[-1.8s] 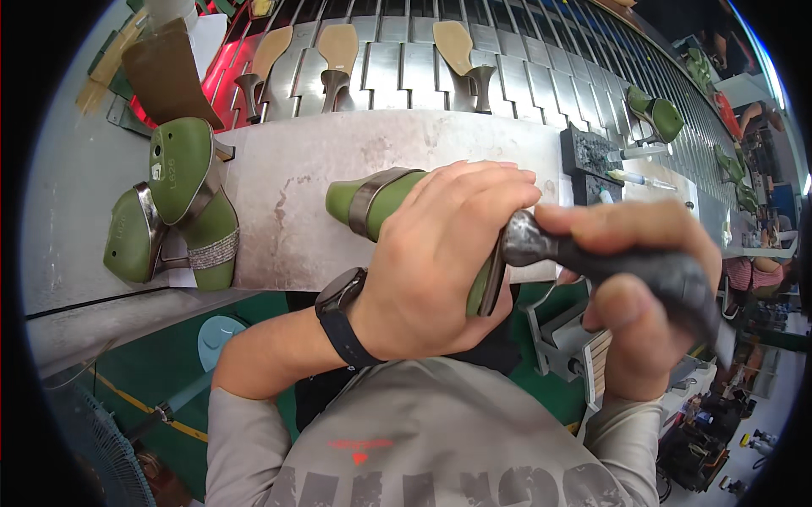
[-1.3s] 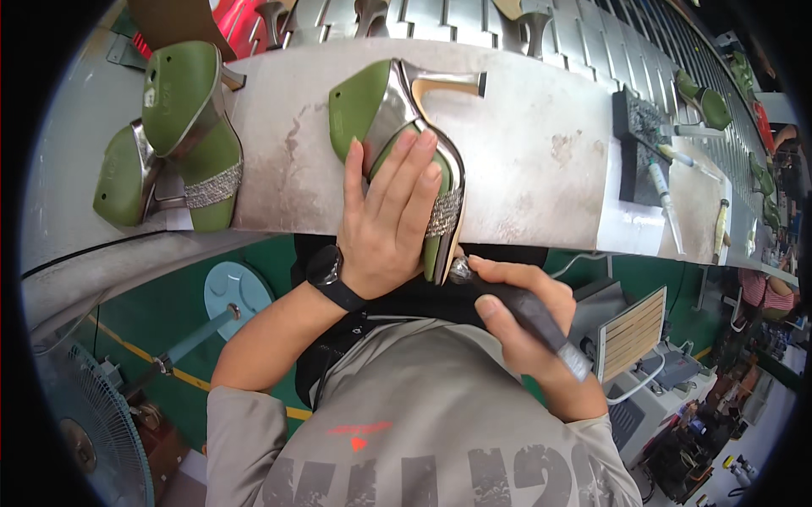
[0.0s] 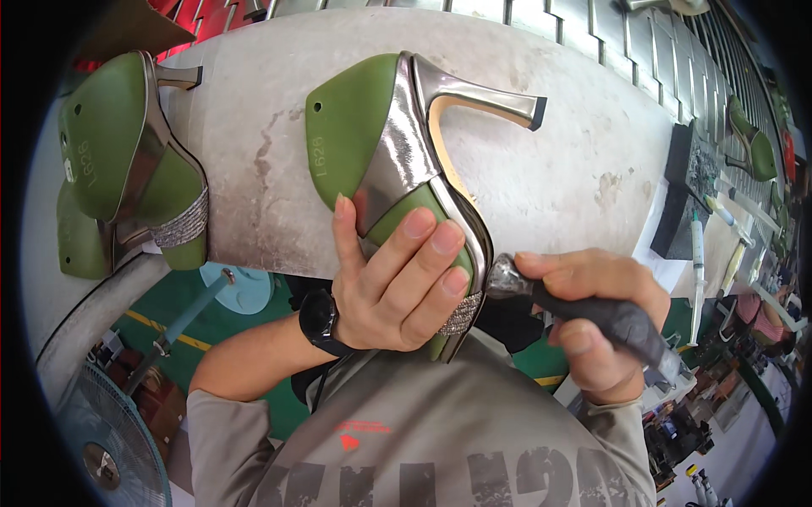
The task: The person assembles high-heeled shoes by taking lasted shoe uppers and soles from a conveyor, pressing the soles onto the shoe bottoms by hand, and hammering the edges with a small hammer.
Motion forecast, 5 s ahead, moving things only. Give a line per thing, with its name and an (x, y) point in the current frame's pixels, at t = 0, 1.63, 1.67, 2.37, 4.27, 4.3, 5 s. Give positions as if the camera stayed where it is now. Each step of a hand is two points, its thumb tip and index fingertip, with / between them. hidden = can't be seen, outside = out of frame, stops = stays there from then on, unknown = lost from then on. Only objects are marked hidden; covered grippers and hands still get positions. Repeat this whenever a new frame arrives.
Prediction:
green lasted high-heeled shoe with silver straps: (400, 190) (433, 186) (432, 186) (432, 147) (680, 34) stops
green lasted high-heeled shoe with silver straps: (89, 241) (89, 241) (89, 241) (89, 241) (156, 305) (182, 292) (365, 239)
small dark metal hammer: (590, 311) (569, 123) (567, 123) (610, 225) (603, 182) stops
left hand: (450, 279)/(462, 267) (415, 199)/(424, 97) (414, 198)/(423, 97) (417, 217)/(503, 161) (131, 390)/(127, 311) (145, 375)/(155, 292) (340, 272)/(262, 179)
right hand: (554, 333)/(559, 281) (589, 47)/(531, 86) (590, 49)/(531, 89) (613, 217)/(608, 182) (618, 125)/(628, 116) (615, 123)/(625, 114) (612, 126)/(620, 119)

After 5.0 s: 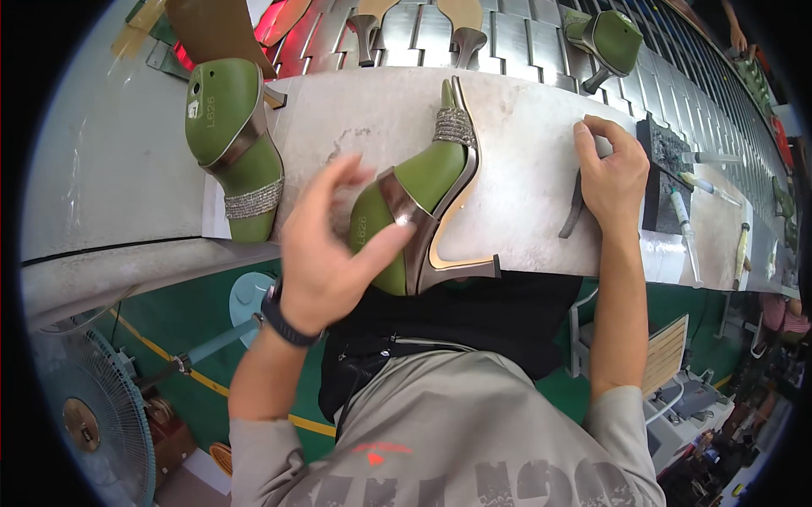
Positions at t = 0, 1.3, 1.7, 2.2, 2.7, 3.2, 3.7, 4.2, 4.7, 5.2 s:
green lasted high-heeled shoe with silver straps: (419, 203) (484, 202) (484, 118) (451, 210) (453, 212) (466, 221) (470, 228) (470, 219) (465, 214) (459, 207)
small dark metal hammer: (586, 177) (579, 182) (571, 188) (563, 282) (586, 312) (606, 287) (599, 266) (599, 207) (628, 233) (589, 264)
left hand: (398, 229)/(352, 156) (486, 236)/(488, 137) (495, 191)/(467, 50) (489, 259)/(488, 241) (492, 260)/(495, 246) (500, 278)/(501, 262) (503, 282)/(504, 267) (504, 267)/(504, 257) (503, 258)/(502, 245) (499, 261)/(494, 239)
right hand: (582, 130)/(589, 127) (593, 200)/(591, 156) (584, 210)/(581, 162) (552, 254)/(559, 222) (547, 315)/(549, 267) (571, 298)/(565, 253) (559, 291)/(543, 251) (556, 251)/(546, 230) (622, 239)/(617, 200) (570, 275)/(572, 242)

